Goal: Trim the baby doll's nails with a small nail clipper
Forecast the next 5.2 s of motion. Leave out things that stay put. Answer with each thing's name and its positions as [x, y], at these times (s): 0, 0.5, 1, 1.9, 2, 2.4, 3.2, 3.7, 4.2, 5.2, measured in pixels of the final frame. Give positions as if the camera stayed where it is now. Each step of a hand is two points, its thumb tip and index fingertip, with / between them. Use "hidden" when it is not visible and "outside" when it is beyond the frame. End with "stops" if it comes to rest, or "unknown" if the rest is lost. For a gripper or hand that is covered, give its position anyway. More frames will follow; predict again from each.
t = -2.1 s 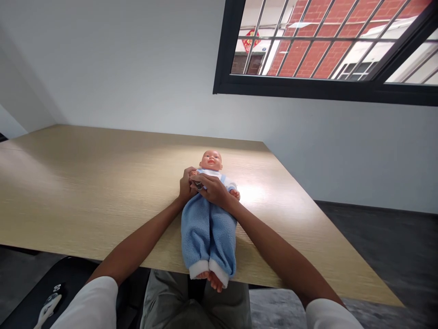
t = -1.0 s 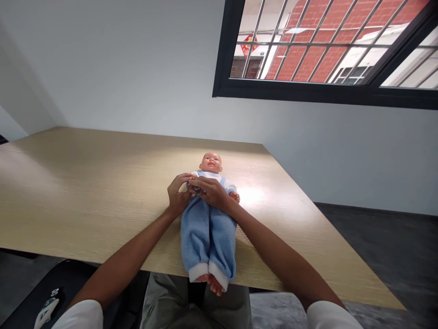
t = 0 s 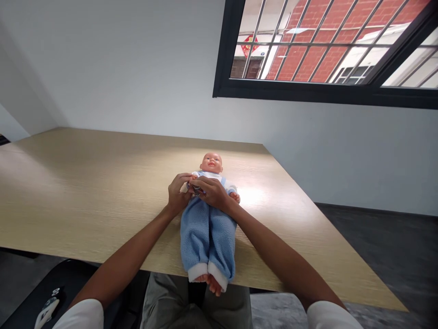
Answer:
small metal nail clipper: [196, 188] [196, 187] [197, 185] [199, 183] [199, 182] [197, 181] [198, 178] [196, 183] [194, 184] [194, 187]
right hand: [195, 188]/[188, 184] [195, 188]/[190, 183] [194, 191]/[193, 186] [200, 187]/[197, 185] [200, 188]/[197, 186] [195, 187]/[194, 180] [200, 188]/[196, 180] [200, 187]/[193, 186] [198, 187]/[192, 187] [198, 189]/[193, 190]

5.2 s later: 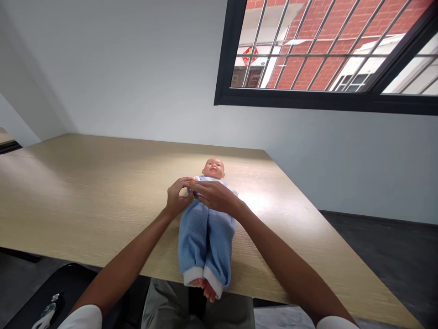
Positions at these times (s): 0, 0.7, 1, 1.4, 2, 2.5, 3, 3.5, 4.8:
small metal nail clipper: [194, 192] [198, 181] [201, 180] [201, 181] [199, 183] [198, 183] [203, 177] [247, 193] [238, 197]
left hand: [192, 189]/[192, 189] [193, 186]/[193, 182] [196, 187]/[198, 178] [195, 185]/[197, 179] [194, 185]/[197, 179] [194, 185]/[197, 179] [199, 190]/[194, 197] [225, 193]/[227, 190] [234, 203]/[236, 202]
right hand: [199, 194]/[193, 195] [198, 191]/[194, 181] [199, 188]/[199, 178] [199, 188]/[198, 180] [199, 190]/[196, 182] [199, 189]/[194, 181] [200, 183]/[202, 172] [242, 195]/[250, 187] [236, 203]/[242, 192]

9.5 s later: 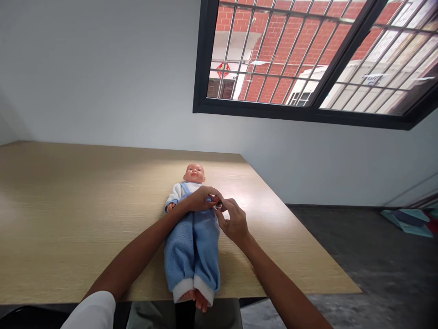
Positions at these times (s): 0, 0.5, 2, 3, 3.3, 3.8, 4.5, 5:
small metal nail clipper: [220, 206] [220, 207] [216, 209] [213, 209] [212, 210] [212, 210] [219, 208] [221, 205]
right hand: [219, 208]/[218, 200] [219, 207]/[217, 200] [215, 210]/[213, 202] [213, 210]/[210, 204] [213, 210]/[210, 205] [213, 211]/[210, 205] [218, 209]/[220, 204] [219, 206]/[221, 206]

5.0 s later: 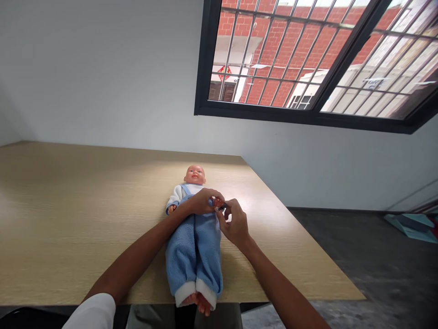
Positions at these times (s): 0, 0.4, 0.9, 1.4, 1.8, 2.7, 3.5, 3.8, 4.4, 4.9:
baby doll in blue overalls: [194, 231] [194, 231] [195, 231] [194, 231] [193, 222] [195, 203] [193, 205] [193, 205] [192, 203] [192, 201]
small metal nail clipper: [222, 207] [224, 206] [226, 205] [229, 206] [229, 207] [200, 220] [201, 217] [202, 213] stops
left hand: [216, 208]/[225, 205] [218, 208]/[225, 205] [218, 208]/[225, 205] [216, 218]/[223, 201] [220, 243]/[218, 223] [194, 250]/[202, 235] [195, 261]/[200, 239] [199, 254]/[195, 237] [192, 225]/[189, 221] [189, 220]/[191, 210]
right hand: [220, 208]/[222, 208] [220, 207]/[225, 207] [220, 207]/[226, 208] [221, 206]/[230, 206] [221, 209]/[231, 208] [192, 228]/[196, 215] [196, 222]/[201, 210] [196, 218]/[202, 208] [202, 210]/[204, 208] [201, 215]/[204, 208]

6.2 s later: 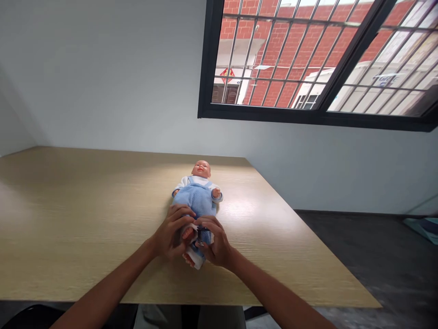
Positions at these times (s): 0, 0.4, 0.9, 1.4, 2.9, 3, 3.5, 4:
small metal nail clipper: [202, 229] [200, 231] [199, 234] [199, 236] [192, 239] stops
left hand: [189, 240]/[197, 225] [192, 232]/[196, 227] [193, 234]/[194, 229] [193, 233]/[195, 229] [190, 234]/[191, 226] [190, 234]/[190, 231] [189, 234]/[184, 238] [192, 237]/[188, 237]
right hand: [201, 242]/[200, 225] [202, 242]/[205, 224] [202, 241]/[204, 221] [202, 241]/[197, 229] [198, 251]/[190, 248] [199, 252]/[191, 246] [199, 252]/[191, 238] [196, 252]/[188, 246]

